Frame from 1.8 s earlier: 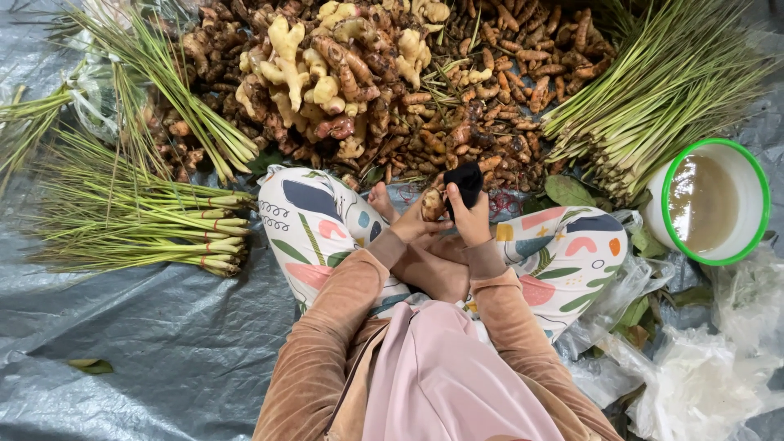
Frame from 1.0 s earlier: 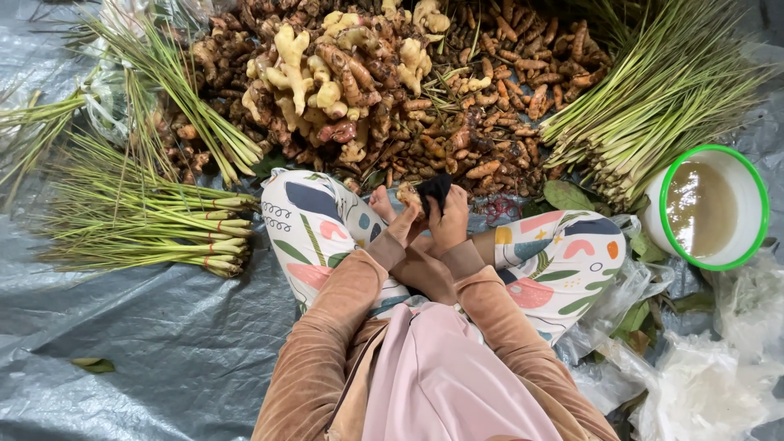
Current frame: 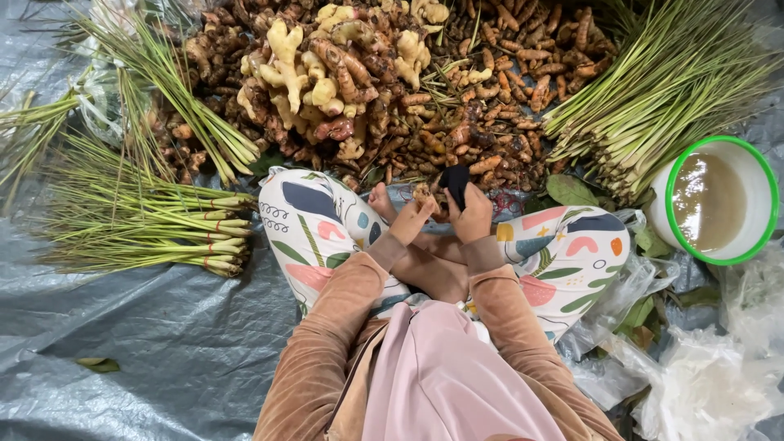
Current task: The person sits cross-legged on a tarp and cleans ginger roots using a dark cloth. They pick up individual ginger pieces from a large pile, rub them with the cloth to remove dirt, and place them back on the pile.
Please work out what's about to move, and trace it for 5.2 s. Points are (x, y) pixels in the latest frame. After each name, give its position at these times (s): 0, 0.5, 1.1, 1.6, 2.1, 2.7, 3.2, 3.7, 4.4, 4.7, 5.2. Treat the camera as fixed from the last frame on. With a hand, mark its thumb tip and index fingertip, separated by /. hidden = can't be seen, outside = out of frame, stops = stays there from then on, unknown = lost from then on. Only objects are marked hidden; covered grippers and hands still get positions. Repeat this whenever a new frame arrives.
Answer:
dark cloth: (454, 183) (464, 175) (441, 181) (461, 176) (458, 178) (511, 175) (445, 182) (497, 180) (439, 198) (457, 209) (401, 238)
knobby brown ginger root: (425, 196) (429, 191) (419, 194) (427, 193) (426, 192) (423, 183) (419, 194) (429, 191) (423, 201) (403, 207) (421, 221)
left hand: (432, 204)/(433, 200) (423, 183)/(429, 184) (415, 189)/(421, 186) (429, 194)/(430, 183) (421, 193)/(426, 182) (413, 187)/(413, 175) (422, 192)/(425, 188) (410, 187)/(414, 180) (415, 191)/(414, 189) (407, 196)/(426, 193) (412, 214)/(420, 206)
right hand: (448, 191)/(459, 197) (459, 186)/(477, 160) (438, 173)/(440, 163) (460, 170)/(463, 167) (456, 172)/(459, 161) (522, 169)/(532, 156) (442, 180)/(446, 171) (506, 171)/(483, 178) (412, 209)/(436, 209) (469, 209)/(447, 228) (406, 240)/(398, 224)

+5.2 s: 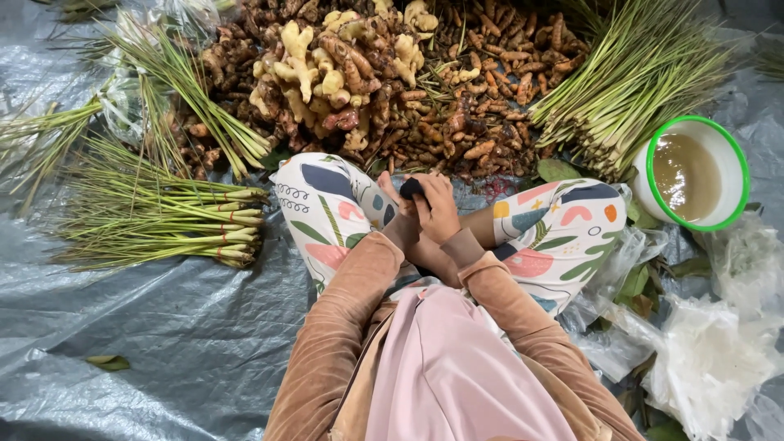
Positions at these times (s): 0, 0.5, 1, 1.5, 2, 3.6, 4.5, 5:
dark cloth: (412, 189) (488, 177) (417, 187) (418, 157) (420, 104) (430, 96) (454, 96) (415, 114)
knobby brown ginger root: (425, 192) (437, 207) (420, 205) (414, 204) (416, 125) (400, 142) (432, 142) (422, 138)
left hand: (417, 183)/(424, 178) (432, 189)/(433, 181) (424, 192)/(420, 182) (415, 184)/(411, 172) (418, 98)/(435, 97) (402, 114)/(418, 111) (395, 156)/(412, 144) (395, 144)/(419, 145)
right hand: (416, 190)/(408, 177) (502, 166)/(510, 142) (422, 181)/(410, 173) (422, 152)/(411, 142) (418, 99)/(414, 88) (435, 95)/(431, 82) (454, 100)/(455, 81) (422, 119)/(418, 108)

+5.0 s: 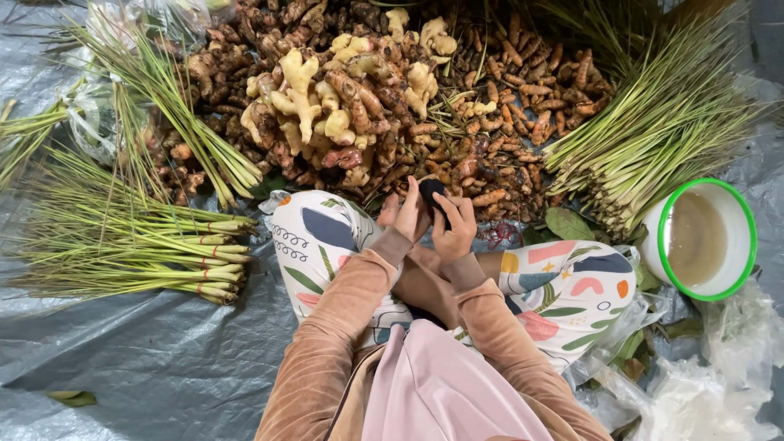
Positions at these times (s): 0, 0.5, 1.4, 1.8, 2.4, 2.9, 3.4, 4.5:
dark cloth: (432, 196) (434, 194) (472, 204) (552, 211) (529, 210) (539, 215) (573, 180) (588, 89)
knobby brown ginger root: (433, 193) (422, 188) (425, 198) (429, 187) (440, 173) hidden hidden hidden
left hand: (402, 191)/(427, 193) (411, 176)/(413, 167) (395, 178)/(402, 172) (437, 192)/(434, 172) (448, 185)/(442, 152) (459, 187)/(450, 160) (484, 207)/(485, 175) (490, 172)/(482, 146)
right hand: (440, 201)/(437, 191) (436, 205)/(437, 185) (481, 208)/(481, 191) (555, 211)/(565, 198) (534, 209)/(542, 197) (551, 210)/(556, 206) (600, 166)/(587, 172) (585, 96)/(599, 88)

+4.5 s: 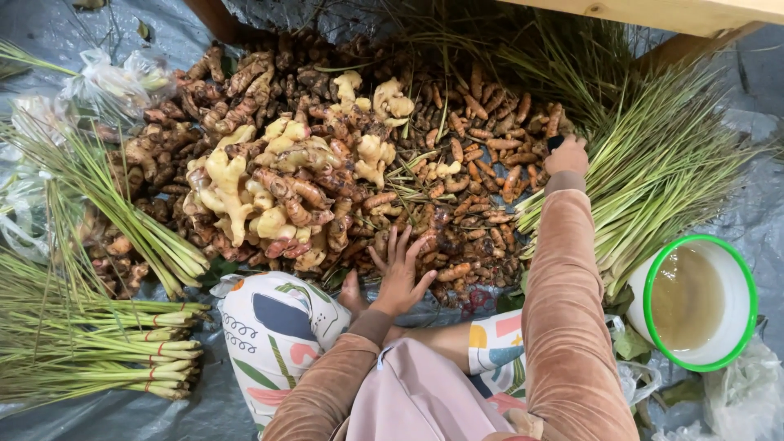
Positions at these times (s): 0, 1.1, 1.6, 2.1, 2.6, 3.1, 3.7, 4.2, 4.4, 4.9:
dark cloth: (555, 143) (519, 135) (535, 152) (522, 162) (495, 291) (459, 367) (387, 342) (392, 339) (411, 330) (422, 319)
slender pale yellow ginger root: hidden hidden (537, 134) (517, 146) (489, 251) (398, 320) (398, 327) (397, 332) (411, 319) (400, 337)
left hand: (436, 268)/(427, 239) (435, 272)/(426, 241) (437, 268)/(426, 239) (437, 278)/(426, 248) (419, 291)/(418, 267) (382, 312)/(416, 306) (369, 317)/(366, 295) (382, 303)/(369, 282) (404, 316)/(408, 302) (409, 330)/(416, 327)
right hand: (552, 152)/(567, 142) (512, 149)/(514, 139) (532, 159)/(551, 145) (523, 166)/(527, 154) (492, 279)/(495, 261) (462, 357)/(466, 340) (399, 350)/(395, 334) (403, 347)/(403, 326) (425, 338)/(422, 315) (434, 314)/(427, 301)

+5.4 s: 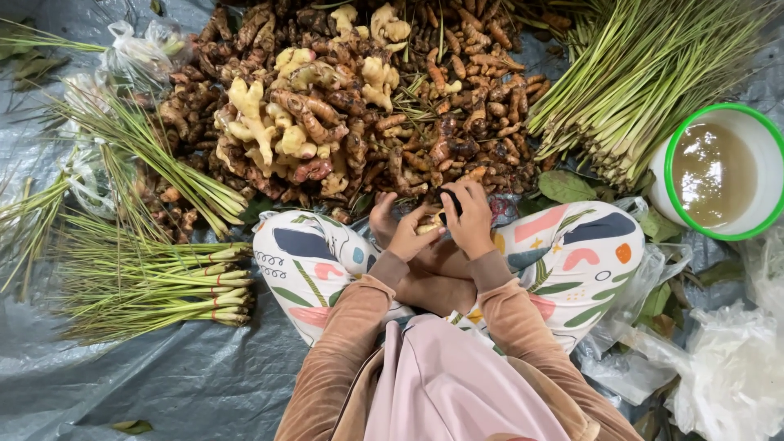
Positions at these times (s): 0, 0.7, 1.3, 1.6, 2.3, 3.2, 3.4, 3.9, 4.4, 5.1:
dark cloth: (450, 203) (427, 224) (429, 202) (448, 190) (429, 198) (426, 208) (436, 225) (459, 216) (460, 213) (466, 216)
slender pale yellow ginger root: (430, 223) (418, 182) (427, 218) (440, 218) (427, 192) (423, 186) (419, 189) (421, 197) (431, 208) (438, 208)
left hand: (445, 230)/(442, 208) (417, 203)/(409, 185) (431, 218)/(438, 205) (436, 224)/(446, 210) (419, 215)/(423, 200) (409, 205)/(413, 195) (404, 204)/(411, 189) (406, 208)/(422, 201) (414, 216)/(432, 204) (421, 223)/(433, 207)
right hand: (445, 194)/(448, 185) (425, 207)/(427, 202) (427, 197)/(421, 189) (452, 185)/(445, 176) (428, 198)/(424, 190) (424, 208)/(418, 193) (429, 212)/(424, 199) (478, 188)/(464, 203) (455, 193)/(454, 186) (459, 196)/(459, 191)

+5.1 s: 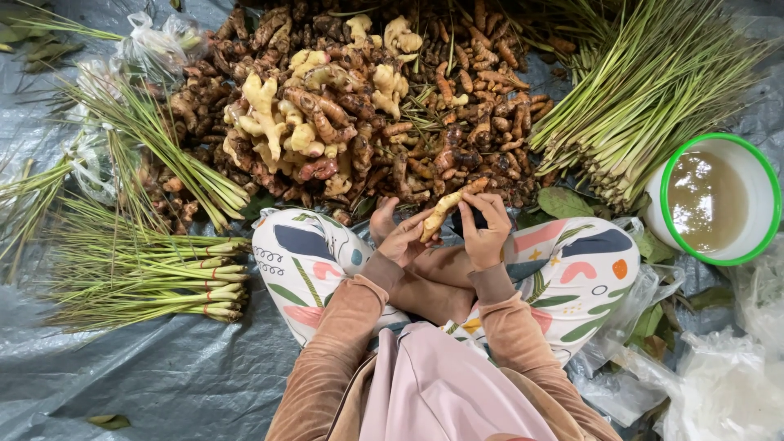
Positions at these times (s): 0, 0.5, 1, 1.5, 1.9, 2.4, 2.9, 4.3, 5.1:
dark cloth: (469, 219) (457, 220) (464, 218) (472, 218) (472, 220) (473, 218) (464, 218) (458, 196) (451, 199)
left hand: (422, 226)/(435, 212) (423, 224)/(433, 210) (422, 222)/(435, 209) (426, 229)/(439, 214) (426, 231)/(438, 216) (425, 232)/(435, 216) (427, 226)/(443, 218) (440, 232)/(444, 217) (436, 230)/(439, 216)

